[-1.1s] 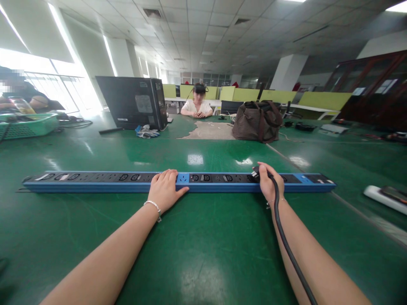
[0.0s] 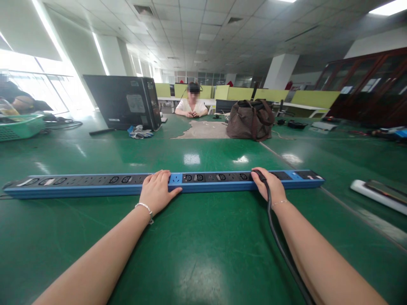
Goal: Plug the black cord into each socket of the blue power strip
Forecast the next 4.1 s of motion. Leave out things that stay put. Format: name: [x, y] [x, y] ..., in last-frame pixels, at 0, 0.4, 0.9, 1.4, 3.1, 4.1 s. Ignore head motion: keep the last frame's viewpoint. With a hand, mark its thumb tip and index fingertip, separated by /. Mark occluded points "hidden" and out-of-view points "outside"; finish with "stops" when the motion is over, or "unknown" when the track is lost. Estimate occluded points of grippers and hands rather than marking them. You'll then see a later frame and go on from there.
black power cord plug: [259, 175] [260, 176] [279, 165] [293, 174] [312, 173] [301, 174]
right hand: [253, 173]/[251, 171] [253, 173]/[253, 169] [282, 165]/[275, 161] [291, 169]/[288, 170] [314, 170]/[310, 169] [295, 172]/[295, 170]

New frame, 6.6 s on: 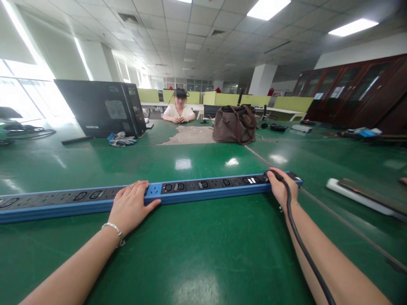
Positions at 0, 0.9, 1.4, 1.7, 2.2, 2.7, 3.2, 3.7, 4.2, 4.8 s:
black power cord plug: [272, 175] [273, 175] [273, 178] [272, 178] [272, 178] [274, 174] [241, 177] [242, 177] [241, 182] [242, 182]
right hand: [269, 173]/[270, 170] [268, 174]/[267, 170] [268, 178]/[267, 172] [267, 177]/[266, 173] [267, 177]/[266, 173] [275, 171]/[272, 169] [240, 173]/[237, 168] [239, 175]/[237, 171] [237, 182]/[235, 174] [237, 181]/[236, 173]

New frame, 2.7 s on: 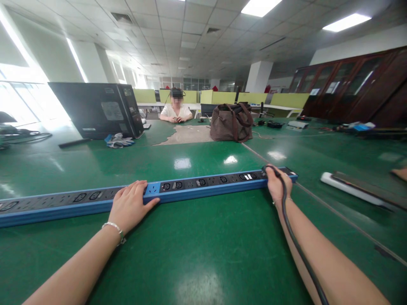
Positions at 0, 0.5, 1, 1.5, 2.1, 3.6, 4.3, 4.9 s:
black power cord plug: [270, 170] [238, 174] [239, 174] [238, 178] [239, 179] [199, 180] [192, 179] [191, 181]
right hand: [270, 167]/[268, 165] [236, 170]/[234, 165] [236, 172]/[233, 168] [234, 178]/[232, 171] [234, 178]/[233, 170] [195, 177]/[193, 176] [188, 177]/[189, 175] [187, 180]/[188, 177]

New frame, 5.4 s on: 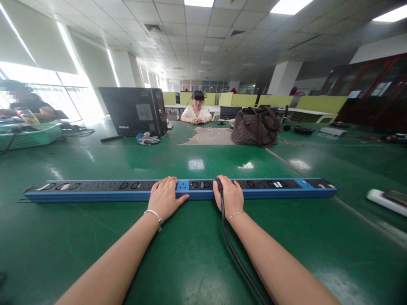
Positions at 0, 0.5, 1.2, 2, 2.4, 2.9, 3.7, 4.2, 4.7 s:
black power cord plug: [219, 184] [219, 184] [219, 184] [218, 184] [218, 183] [228, 175] [188, 188] [176, 180] [180, 182]
left hand: [186, 194]/[178, 181] [186, 194]/[178, 181] [186, 194]/[178, 181] [186, 195]/[179, 181] [186, 194]/[179, 181] [186, 194]/[179, 181] [190, 192]/[188, 183] [176, 182]/[176, 175] [183, 186]/[182, 177]
right hand: [216, 182]/[217, 179] [215, 183]/[215, 181] [215, 183]/[212, 179] [214, 185]/[214, 179] [214, 185]/[214, 178] [222, 174]/[221, 170] [196, 199]/[197, 186] [210, 189]/[205, 182] [209, 190]/[204, 183]

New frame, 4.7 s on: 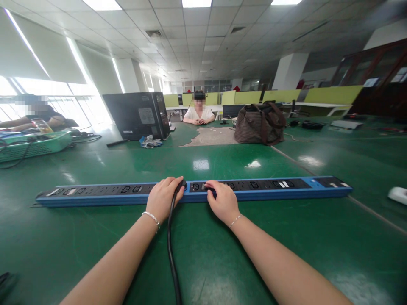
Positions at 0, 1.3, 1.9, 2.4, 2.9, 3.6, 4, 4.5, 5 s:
black power cord plug: [181, 185] [182, 187] [183, 187] [183, 186] [182, 186] [182, 186] [182, 186] [165, 168] [145, 179]
left hand: [183, 188]/[183, 179] [186, 187]/[186, 181] [187, 187]/[186, 182] [188, 187]/[187, 179] [188, 186]/[187, 180] [187, 186]/[187, 181] [187, 188]/[185, 180] [170, 170]/[166, 161] [148, 180]/[150, 176]
right hand: [210, 191]/[205, 185] [205, 197]/[201, 187] [203, 199]/[200, 185] stops

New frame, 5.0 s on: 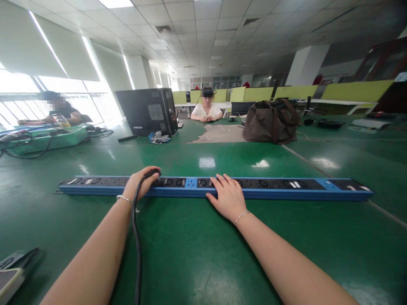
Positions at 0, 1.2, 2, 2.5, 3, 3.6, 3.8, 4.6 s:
black power cord plug: [155, 173] [155, 181] [154, 181] [154, 181] [153, 181] [113, 172] [109, 174] [154, 173]
left hand: [158, 174]/[159, 170] [160, 183]/[160, 175] [159, 182]/[160, 174] [159, 182]/[161, 175] [159, 180]/[160, 174] [117, 170]/[111, 170] [115, 172]/[108, 171] [159, 175]/[158, 167]

